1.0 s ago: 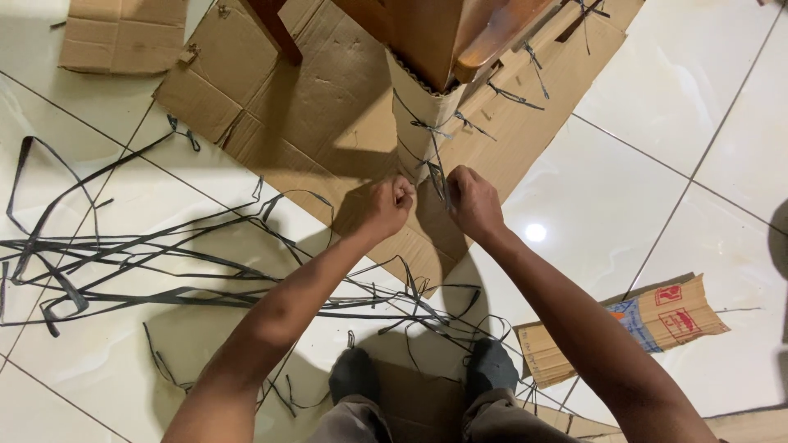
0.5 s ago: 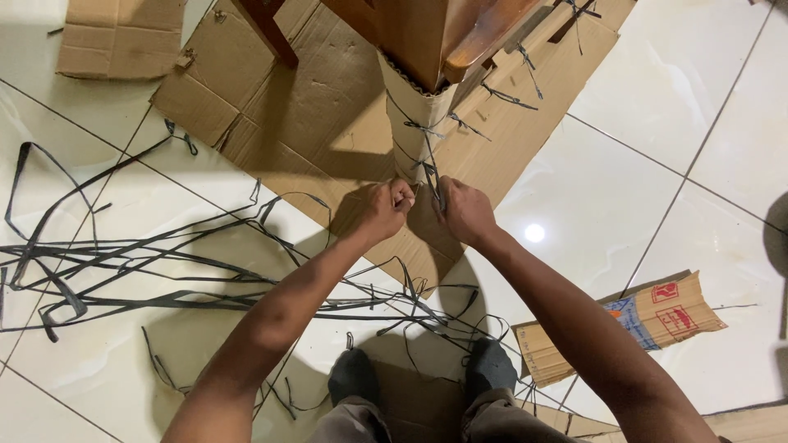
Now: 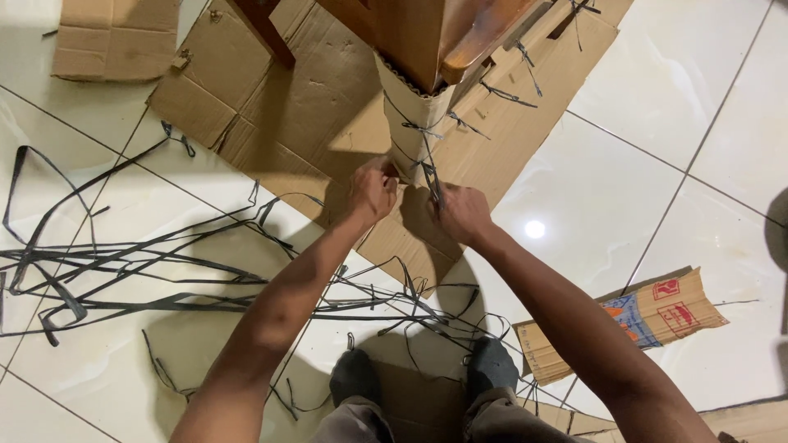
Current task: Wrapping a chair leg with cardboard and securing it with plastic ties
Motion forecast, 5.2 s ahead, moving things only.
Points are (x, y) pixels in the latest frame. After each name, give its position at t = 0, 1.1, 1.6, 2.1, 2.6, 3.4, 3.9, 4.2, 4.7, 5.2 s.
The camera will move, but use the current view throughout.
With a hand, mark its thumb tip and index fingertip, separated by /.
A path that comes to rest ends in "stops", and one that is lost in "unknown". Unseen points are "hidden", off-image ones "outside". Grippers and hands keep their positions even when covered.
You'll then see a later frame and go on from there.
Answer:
left hand: (391, 176)/(394, 177) (423, 201)/(421, 199) (423, 206)/(423, 200) (418, 210)/(421, 200) (415, 210)/(417, 203) (404, 190)/(410, 186) (418, 187)/(416, 192) (416, 189)/(416, 193) (397, 178)/(408, 188) (418, 191)/(414, 185)
right hand: (438, 206)/(439, 201) (420, 211)/(427, 219) (430, 193)/(430, 199) (433, 194)/(433, 199) (428, 194)/(425, 190) (426, 192)/(428, 189) (425, 190)/(433, 186) (427, 190)/(430, 188) stops

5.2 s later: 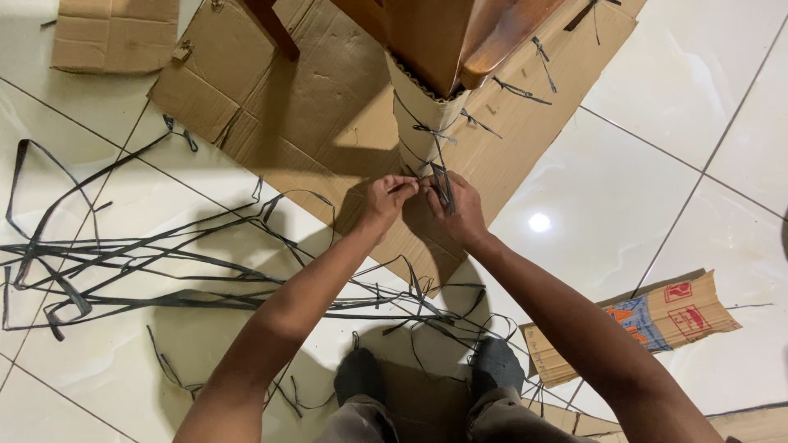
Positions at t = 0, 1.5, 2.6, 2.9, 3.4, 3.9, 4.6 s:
thin black plastic tie: (417, 180) (416, 183) (414, 181) (421, 189) (423, 194) (421, 196) (411, 203)
left hand: (419, 189)/(414, 183) (409, 185)/(402, 188) (401, 182)/(401, 181) (424, 194)/(422, 192) (423, 188)/(422, 185) (423, 192)/(421, 190) (331, 145)/(330, 140)
right hand: (429, 188)/(426, 183) (439, 189)/(438, 187) (429, 206)/(438, 209) (428, 207)/(429, 210) (427, 214)/(428, 211) (428, 212)/(429, 212) (516, 137)/(524, 118)

